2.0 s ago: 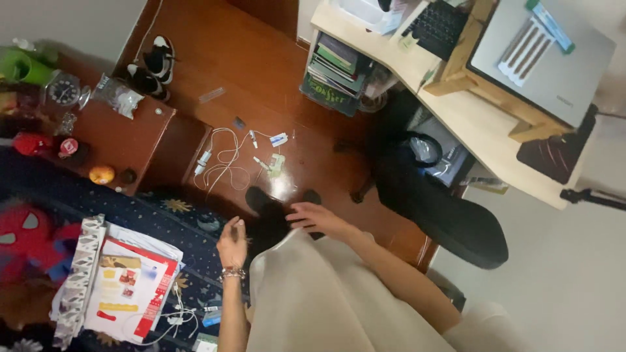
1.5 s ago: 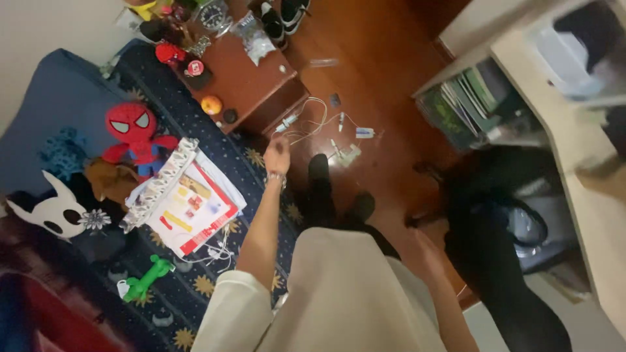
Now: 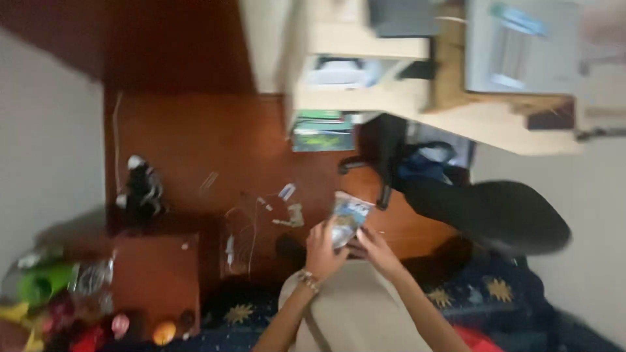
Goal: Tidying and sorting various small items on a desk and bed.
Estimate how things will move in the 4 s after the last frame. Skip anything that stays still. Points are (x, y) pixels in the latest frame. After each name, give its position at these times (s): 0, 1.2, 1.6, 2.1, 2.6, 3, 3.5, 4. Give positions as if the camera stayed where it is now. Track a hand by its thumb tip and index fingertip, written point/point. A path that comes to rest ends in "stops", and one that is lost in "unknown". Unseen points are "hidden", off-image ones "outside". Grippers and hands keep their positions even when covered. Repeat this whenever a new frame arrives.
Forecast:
crinkled printed plastic packet: (347, 219) (474, 116) stops
black office chair: (445, 191) (445, 191) (445, 191) (473, 187) (486, 191) (478, 205) (467, 204) (467, 204)
left hand: (343, 247)/(330, 216) (425, 190)/(413, 181) (410, 225)/(409, 210) (428, 288)/(421, 277) (431, 298)/(424, 286) (421, 287)/(415, 277) (405, 265)/(398, 258) (392, 244)/(386, 239)
right hand: (360, 232)/(356, 223) (486, 142)/(483, 137) (449, 195)/(436, 180) (470, 236)/(467, 203) (497, 261)/(491, 230) (484, 258)/(478, 234) (431, 177)/(443, 163) (442, 171)/(448, 172)

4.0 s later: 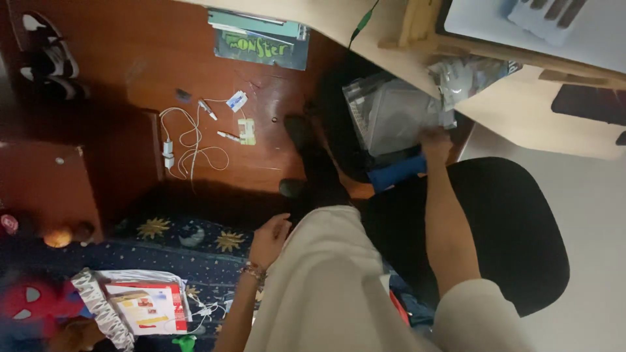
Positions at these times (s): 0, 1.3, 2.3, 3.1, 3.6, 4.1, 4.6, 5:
clear food container with blue-rimmed lid: (401, 117) (401, 117) (396, 120) (396, 116) (367, 162) (284, 222) (264, 235) (258, 228)
small clear plastic bag: hidden (253, 210) hidden (219, 154) stops
left hand: (288, 225)/(287, 215) (261, 259)/(259, 251) (262, 242)/(260, 232) (271, 223)/(269, 215) (274, 218)/(274, 207) (274, 231)/(266, 207) (250, 243)/(243, 209) (246, 240)/(238, 208)
right hand: (416, 130)/(426, 130) (308, 193)/(312, 179) (399, 126)/(423, 115) (419, 110)/(433, 107) (380, 167)/(395, 149) (301, 220)/(321, 198) (292, 244)/(301, 217) (288, 236)/(305, 201)

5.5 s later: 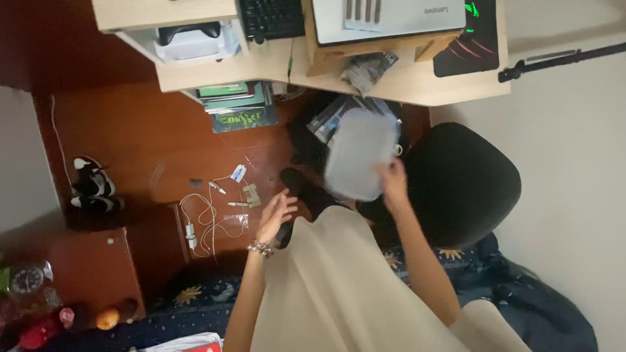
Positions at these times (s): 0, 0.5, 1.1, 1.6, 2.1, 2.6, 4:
clear food container with blue-rimmed lid: (361, 154) (457, 94) (456, 80) (454, 80) hidden hidden hidden
left hand: (282, 198)/(286, 191) (274, 193)/(279, 192) (272, 181)/(276, 180) (258, 189)/(263, 186) (243, 259)/(245, 252) (278, 329)/(276, 317) outside/(374, 349)
right hand: (380, 164)/(385, 157) (467, 107)/(463, 107) (468, 91)/(456, 89) (384, 140)/(381, 149) (285, 158)/(286, 157) (243, 244)/(247, 232) outside

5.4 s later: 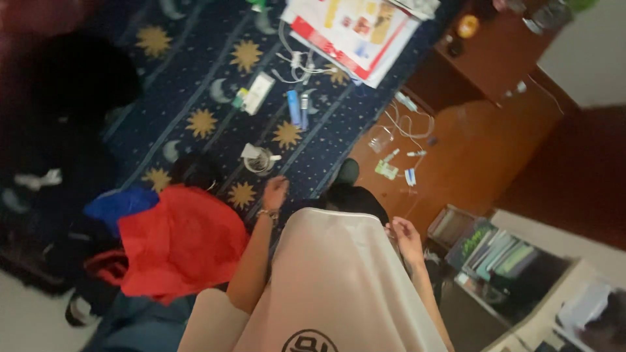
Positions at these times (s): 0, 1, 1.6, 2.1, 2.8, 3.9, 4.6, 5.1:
pair of blue medicine boxes: (297, 109) (300, 106) (316, 94) (318, 88) (314, 88) stops
bunch of yellow and white paper packets: (251, 153) (251, 153) (251, 153) (251, 153) (251, 153) (290, 141) (308, 142) (340, 128)
white mug holding small items: (259, 161) (259, 161) (259, 161) (259, 161) (260, 160) (286, 150) stops
left hand: (289, 177)/(287, 175) (310, 124)/(286, 115) (310, 112)/(304, 95) (319, 106)/(307, 94) (311, 103)/(304, 85) (272, 136)/(277, 137) (293, 130)/(299, 125) (303, 120)/(306, 116)
right hand: (397, 222)/(395, 218) (395, 229)/(392, 228) (395, 200)/(391, 205) (392, 188)/(389, 190) (288, 170)/(280, 148) (284, 163)/(297, 147) (314, 149)/(320, 143) (344, 140)/(346, 143)

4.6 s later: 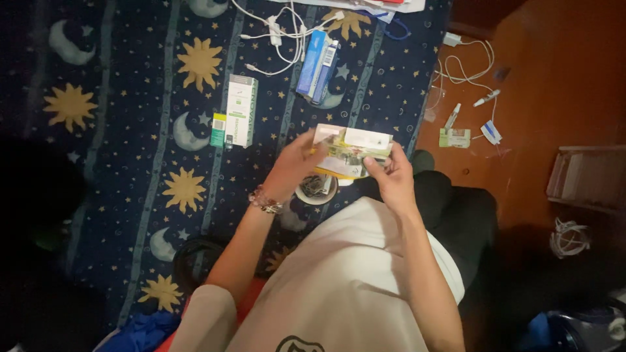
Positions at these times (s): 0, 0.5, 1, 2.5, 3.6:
bunch of yellow and white paper packets: (350, 152) (392, 103) (375, 107) stops
thin rubber band: hidden hidden (311, 180) (299, 148) (312, 141)
left hand: (318, 144)/(324, 131) (329, 117)/(330, 109) (307, 183)/(306, 175) (257, 153)/(265, 145) (289, 161)/(292, 157)
right hand: (368, 160)/(372, 144) (408, 121)/(411, 125) (397, 139)/(407, 141) (332, 147)/(331, 147) (323, 147)/(324, 143)

